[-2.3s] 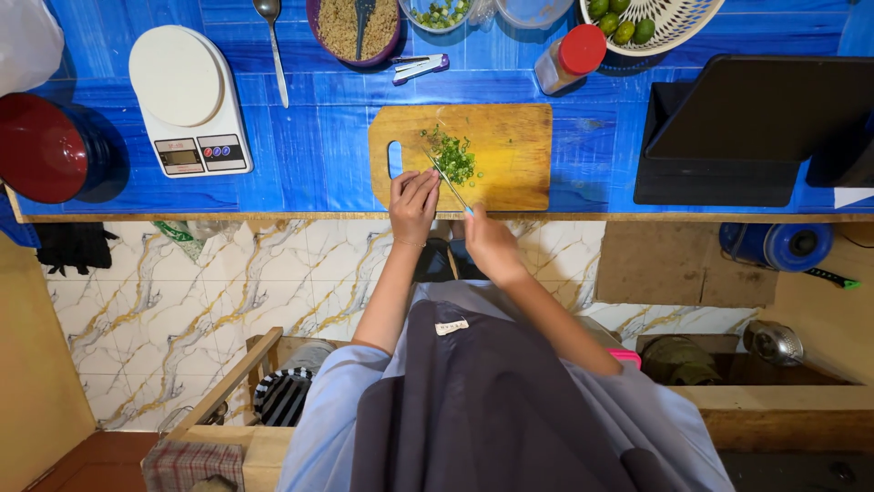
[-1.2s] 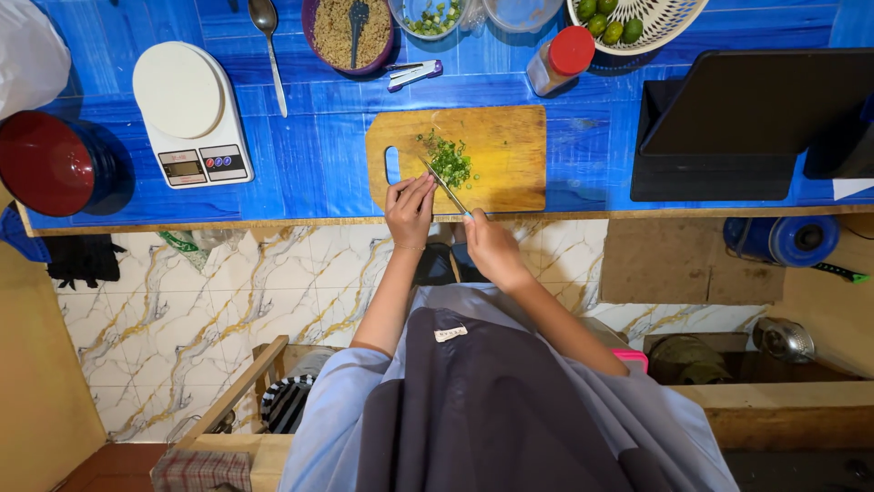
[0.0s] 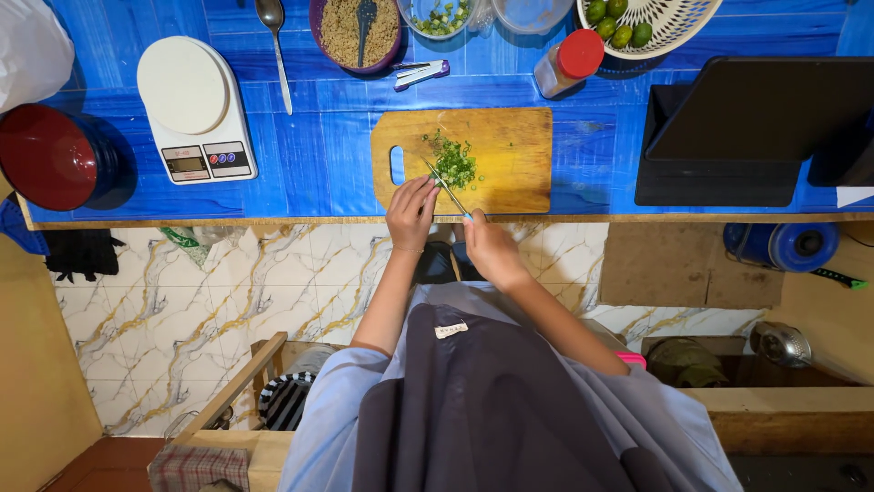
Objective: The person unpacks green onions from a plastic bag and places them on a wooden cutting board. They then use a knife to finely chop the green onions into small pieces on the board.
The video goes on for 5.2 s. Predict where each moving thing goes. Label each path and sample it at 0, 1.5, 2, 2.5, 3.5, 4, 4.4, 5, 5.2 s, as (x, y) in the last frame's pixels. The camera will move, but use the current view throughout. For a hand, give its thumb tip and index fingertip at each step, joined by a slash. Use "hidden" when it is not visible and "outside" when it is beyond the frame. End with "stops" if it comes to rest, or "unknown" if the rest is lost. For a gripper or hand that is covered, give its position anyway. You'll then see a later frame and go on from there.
right hand: (465, 221)/(474, 225) (463, 219)/(472, 223) (469, 219)/(476, 228) (459, 219)/(467, 220) (451, 209)/(458, 211) (460, 208)/(468, 215) (455, 209)/(462, 215) (462, 215)/(470, 218) (461, 216)/(469, 220)

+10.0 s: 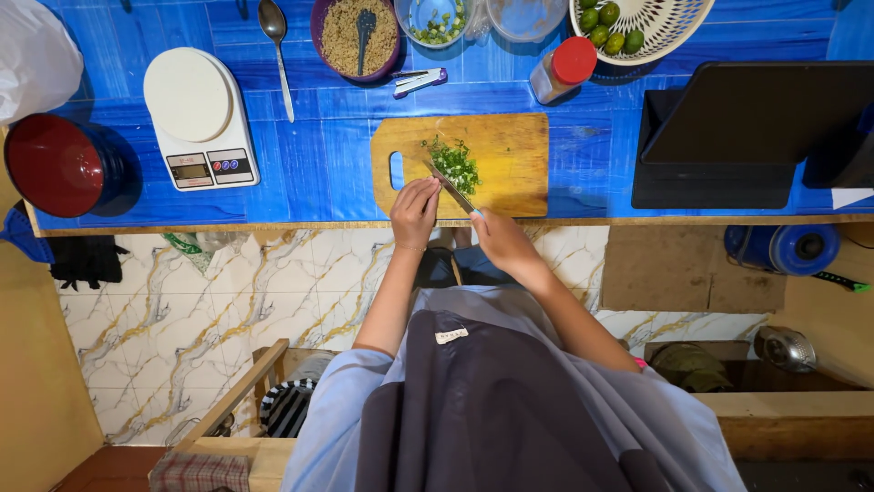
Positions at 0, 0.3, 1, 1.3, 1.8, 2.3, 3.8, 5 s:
kitchen knife with light blue handle: (459, 198) (448, 190) (453, 196) (454, 199) (448, 191) (455, 196) (438, 183) (444, 189)
right hand: (472, 213)/(480, 226) (460, 208)/(468, 216) (465, 212)/(472, 219) (464, 215)/(474, 224) (459, 208)/(470, 216) (469, 211)/(480, 222) (450, 202)/(459, 208) (457, 204)/(466, 212)

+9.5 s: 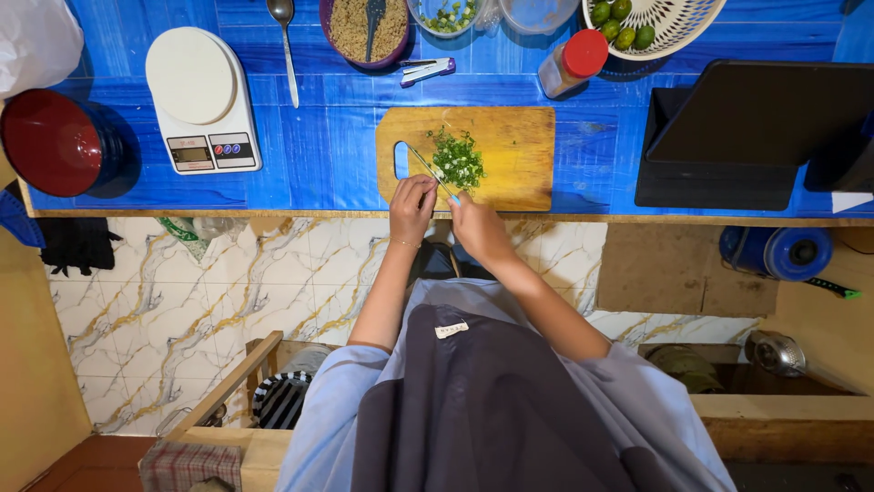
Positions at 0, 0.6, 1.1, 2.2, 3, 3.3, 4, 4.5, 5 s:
kitchen knife with light blue handle: (440, 183) (449, 193) (437, 184) (479, 182) (505, 192) (508, 195) (551, 192) (546, 189) (576, 176)
green onions: (456, 163) (454, 159) (452, 163) (437, 171) (463, 178) stops
left hand: (434, 187)/(430, 184) (434, 186)/(430, 185) (431, 186)/(427, 184) (458, 203)/(480, 191) (489, 218)/(524, 203) (473, 208)/(508, 184) (498, 197)/(502, 160) (483, 194)/(475, 152) (421, 170)/(399, 137)
right hand: (450, 203)/(459, 209) (462, 211)/(470, 219) (448, 202)/(458, 209) (495, 198)/(489, 223) (514, 219)/(526, 216) (515, 221)/(528, 221) (558, 223)/(568, 222) (548, 216)/(559, 211) (582, 206)/(597, 199)

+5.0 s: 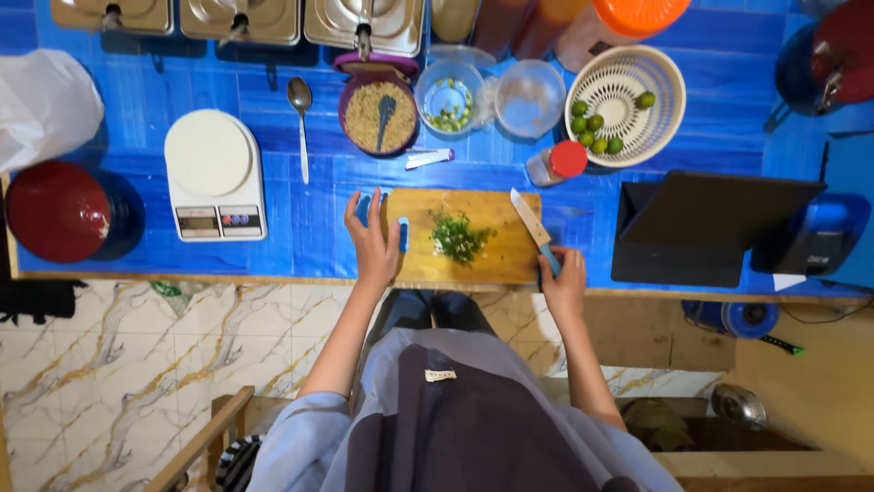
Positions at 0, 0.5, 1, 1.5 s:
left hand: (397, 221)/(378, 192) (433, 230)/(430, 204) (410, 228)/(410, 204) (415, 228)/(416, 202)
right hand: (541, 256)/(554, 251) (476, 164)/(471, 153) (462, 142)/(454, 138) (455, 140)/(461, 135)

